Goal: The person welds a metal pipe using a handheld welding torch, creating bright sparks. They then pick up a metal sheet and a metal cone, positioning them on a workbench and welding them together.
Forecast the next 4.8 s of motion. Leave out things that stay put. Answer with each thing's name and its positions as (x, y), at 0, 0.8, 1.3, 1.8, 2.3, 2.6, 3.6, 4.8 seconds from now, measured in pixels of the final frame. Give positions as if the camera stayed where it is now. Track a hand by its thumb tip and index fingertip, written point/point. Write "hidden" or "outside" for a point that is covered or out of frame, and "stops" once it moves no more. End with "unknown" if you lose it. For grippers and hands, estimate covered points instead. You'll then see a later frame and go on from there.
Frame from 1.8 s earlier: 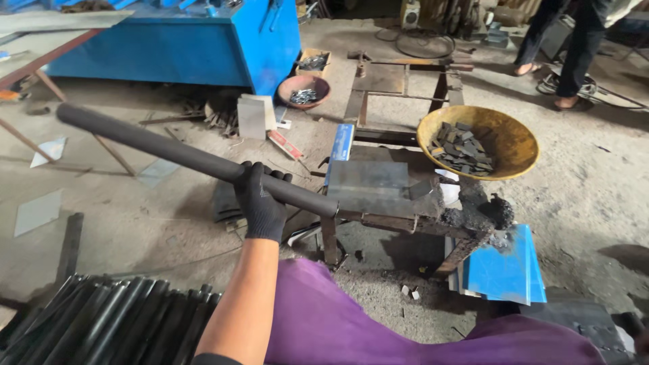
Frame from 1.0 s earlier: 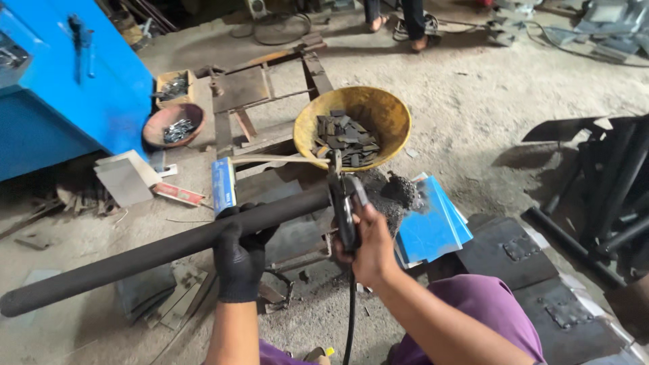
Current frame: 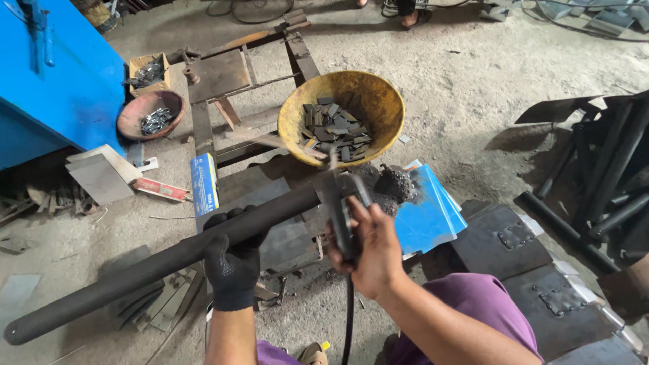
long dark metal pipe: (177, 257) (180, 263) (156, 239) (175, 215) (187, 210) stops
welding electrode holder: (342, 208) (369, 201) (439, 164) (394, 202) (390, 205) stops
left hand: (222, 238)/(222, 217) (231, 241)/(230, 220) (228, 215)/(221, 201) (251, 208)/(241, 198) (253, 207)/(245, 200) (255, 207)/(247, 199) stops
right hand: (383, 206)/(344, 195) (398, 200)/(360, 196) (426, 178)/(437, 150) (375, 229)/(394, 191) (373, 232)/(389, 191) (373, 232)/(390, 191) (371, 233)/(388, 191) (374, 230)/(390, 199)

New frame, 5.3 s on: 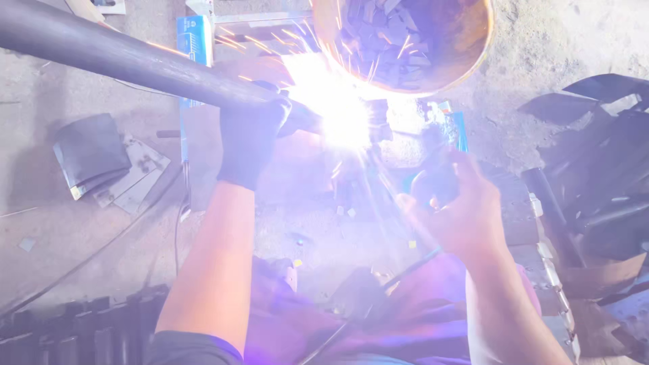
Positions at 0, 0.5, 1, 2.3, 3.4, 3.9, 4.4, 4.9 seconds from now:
long dark metal pipe: (193, 81) (195, 79) (196, 81) (196, 84) (196, 83) (197, 85) (200, 79) (206, 80)
welding electrode holder: (437, 170) (432, 167) (433, 175) (433, 175) (431, 176) (448, 170) (391, 220) (373, 219)
left hand: (285, 104)/(276, 92) (283, 107)/(271, 91) (285, 104)/(272, 88) (283, 107)/(275, 93) (282, 104)/(273, 91) (284, 106)/(274, 92) (270, 96)/(240, 90) (272, 96)/(240, 90)
right hand: (404, 200)/(436, 154) (406, 198)/(433, 158) (402, 194)/(426, 165) (399, 199)/(436, 153) (400, 201)/(433, 153) (410, 188)/(441, 152) (367, 247)/(389, 199) (352, 247)/(370, 199)

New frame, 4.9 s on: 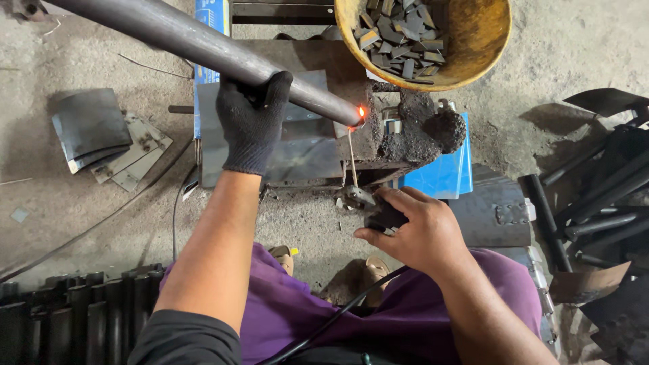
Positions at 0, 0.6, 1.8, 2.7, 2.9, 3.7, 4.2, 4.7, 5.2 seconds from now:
long dark metal pipe: (223, 56) (232, 54) (227, 51) (338, 32) (313, 28) (213, 47) stops
welding electrode holder: (381, 211) (379, 204) (404, 203) (414, 174) (409, 173) (400, 164) stops
curved grey metal sheet: (289, 137) (289, 137) (289, 137) (223, 41) (254, 30) (337, 40) (335, 40) (336, 45) (343, 46)
left hand: (289, 78)/(256, 69) (288, 73)/(256, 52) (285, 69)/(250, 50) (341, 79)/(327, 48) (341, 76)/(316, 47) (299, 78)/(286, 71) stops
right hand: (359, 237)/(380, 191) (361, 228)/(380, 184) (393, 221)/(404, 193) (385, 185)/(414, 157) (378, 184)/(408, 155) (375, 182)/(398, 161) (373, 183)/(398, 156) (371, 186)/(394, 164) (374, 185)/(396, 165)

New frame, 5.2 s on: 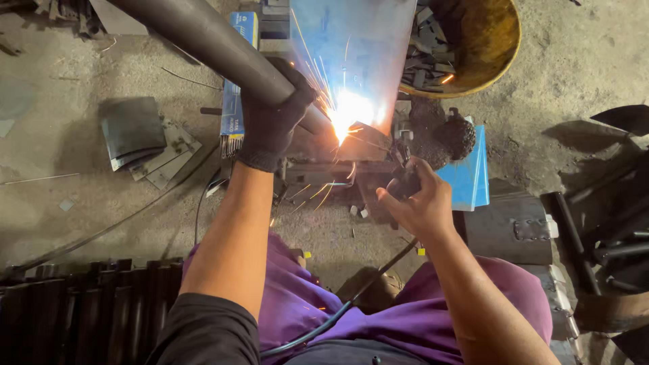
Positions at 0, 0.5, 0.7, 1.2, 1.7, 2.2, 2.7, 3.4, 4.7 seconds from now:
long dark metal pipe: (235, 61) (203, 76) (170, 90) (248, 126) (396, 211) (348, 241) (346, 245) (347, 228) (349, 220)
welding electrode holder: (406, 172) (545, 193) (606, 258) hidden hidden hidden hidden hidden hidden
curved grey metal sheet: (352, 59) (372, 61) (394, 65) (442, 192) (370, 243) (333, 205) (335, 207) (337, 214) (337, 207)
left hand: (311, 91)/(298, 81) (304, 122)/(294, 99) (266, 109)/(246, 74) (330, 155)/(303, 138) (375, 217)/(381, 201) (350, 235)/(352, 238) (340, 226)/(355, 217) (372, 277)/(351, 265) (358, 237)/(352, 234)
right hand: (381, 190)/(402, 171) (573, 174)/(548, 158) (636, 248)/(596, 237) (589, 296)/(597, 307) (473, 210)/(477, 210) (441, 215)/(451, 212) (431, 212)/(442, 208) (419, 212)/(425, 207) (410, 199)/(418, 197)

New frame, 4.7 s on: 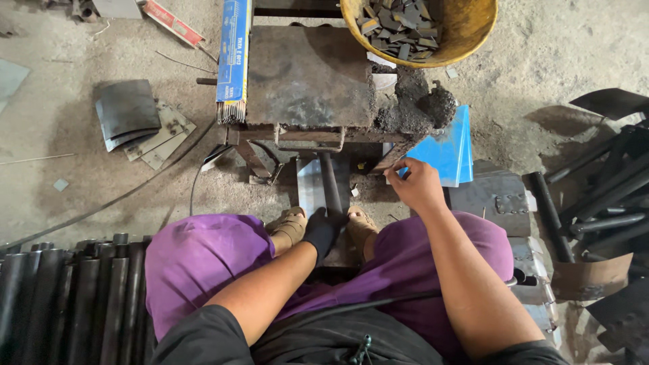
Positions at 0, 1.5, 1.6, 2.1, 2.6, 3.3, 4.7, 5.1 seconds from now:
long dark metal pipe: (332, 198) (334, 199) (332, 198) (333, 204) (332, 199) (327, 199) (340, 41) (343, 9)
curved grey metal sheet: (320, 188) (321, 189) (320, 189) (328, 189) (327, 191) (324, 189) (428, 231) (344, 130)
left hand: (339, 214)/(334, 213) (344, 262)/(352, 249) (344, 262)/(355, 247) (348, 271)/(354, 246) (344, 258)/(366, 229) (319, 214)/(340, 195) (425, 4)/outside outside/(378, 4)
right hand: (387, 172)/(394, 171) (394, 179)/(402, 178) (395, 180)/(403, 179) (397, 180)/(406, 177) (404, 181)/(411, 178) (414, 181)/(422, 178) (491, 172)/(492, 169) (476, 170)/(479, 167)

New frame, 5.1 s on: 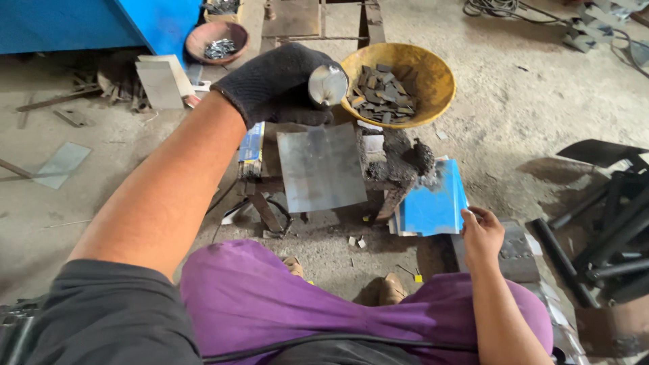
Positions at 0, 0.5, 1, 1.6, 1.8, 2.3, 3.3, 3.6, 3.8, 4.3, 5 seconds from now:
long dark metal pipe: (322, 93) (337, 98) (324, 108) (295, 99) (297, 104) (313, 108) stops
curved grey metal sheet: (321, 167) (308, 164) (277, 143) (270, 129) (272, 132) (315, 155) (307, 168) stops
small flat metal piece: hidden hidden hidden hidden hidden hidden hidden hidden (390, 100) (358, 225) (328, 198)
left hand: (332, 80)/(334, 83) (338, 105)/(348, 82) (315, 139)/(292, 71) (386, 120)/(389, 96) (389, 128)/(392, 107) (302, 138)/(277, 56) (266, 192)/(265, 189) (272, 198)/(269, 196) (279, 200)/(277, 198) (355, 233)/(357, 227) (331, 208)/(333, 206)
right hand: (464, 211)/(467, 208) (431, 213)/(436, 209) (368, 211)/(378, 199) (267, 200)/(259, 191) (266, 206)/(260, 192) (325, 183)/(322, 170) (389, 116)/(389, 111) (388, 118)/(391, 111) (384, 109)/(387, 105) (366, 229)/(363, 215) outside/(618, 235)

